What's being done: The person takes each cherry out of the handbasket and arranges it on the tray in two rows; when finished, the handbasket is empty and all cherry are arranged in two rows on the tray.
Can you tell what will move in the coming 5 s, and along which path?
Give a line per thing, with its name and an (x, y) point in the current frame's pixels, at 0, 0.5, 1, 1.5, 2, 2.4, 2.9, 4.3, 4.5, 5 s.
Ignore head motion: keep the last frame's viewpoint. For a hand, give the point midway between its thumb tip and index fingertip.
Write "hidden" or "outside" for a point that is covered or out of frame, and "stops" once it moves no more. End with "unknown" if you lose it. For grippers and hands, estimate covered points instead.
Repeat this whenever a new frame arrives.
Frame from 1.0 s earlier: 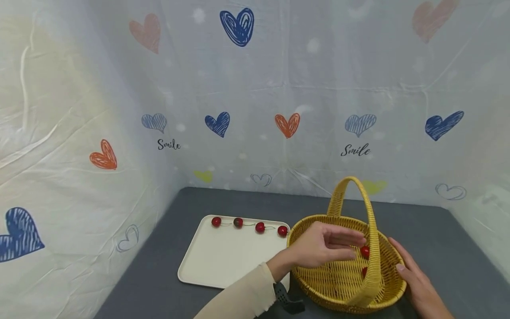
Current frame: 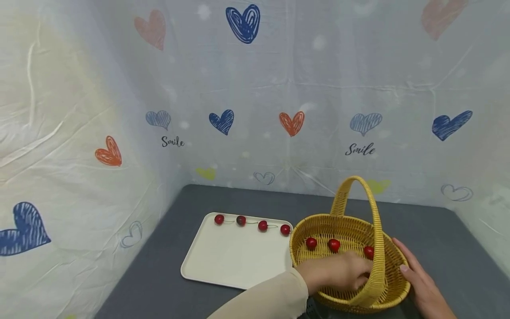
red cherry: hidden hidden (361, 262) (302, 254) (251, 263) (265, 267) (281, 274) stops
left hand: (368, 283) (360, 287) (366, 266) (306, 258) (254, 266) (268, 272) (284, 277) (300, 244) (318, 239) (346, 236)

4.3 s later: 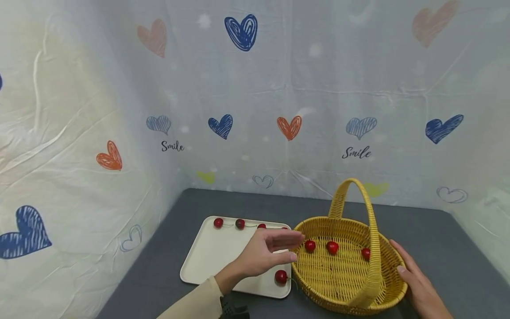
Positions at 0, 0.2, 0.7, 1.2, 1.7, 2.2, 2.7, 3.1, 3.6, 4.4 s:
red cherry: (332, 247) (332, 247) (332, 247) (332, 247) (334, 253) (343, 247) (318, 251) (283, 257) (253, 263) (251, 271)
left hand: (298, 245) (316, 241) (343, 237) (339, 245) (334, 259) (346, 250) (319, 249) (283, 257) (254, 266) (254, 273)

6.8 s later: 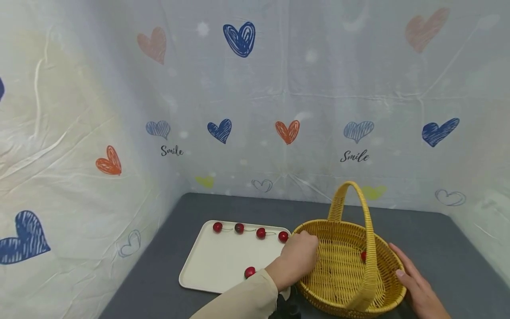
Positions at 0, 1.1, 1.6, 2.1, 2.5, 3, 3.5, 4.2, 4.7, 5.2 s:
red cherry: hidden (326, 250) (290, 255) (237, 257) (223, 261) (222, 267) (227, 267) stops
left hand: (310, 254) (325, 249) (288, 255) (237, 256) (223, 260) (224, 268) (229, 266) (227, 261) (252, 242) (323, 246)

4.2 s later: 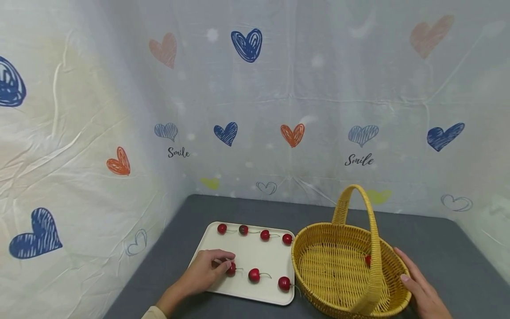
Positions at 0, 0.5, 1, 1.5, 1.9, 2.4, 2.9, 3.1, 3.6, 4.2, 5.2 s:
red cherry: (369, 260) (369, 260) (369, 260) hidden hidden hidden hidden hidden (353, 259) (318, 256) (208, 249)
left hand: (232, 262) (257, 243) (328, 248) (364, 243) (376, 249) (368, 263) (365, 275) (361, 273) (358, 262) (319, 255) (212, 251)

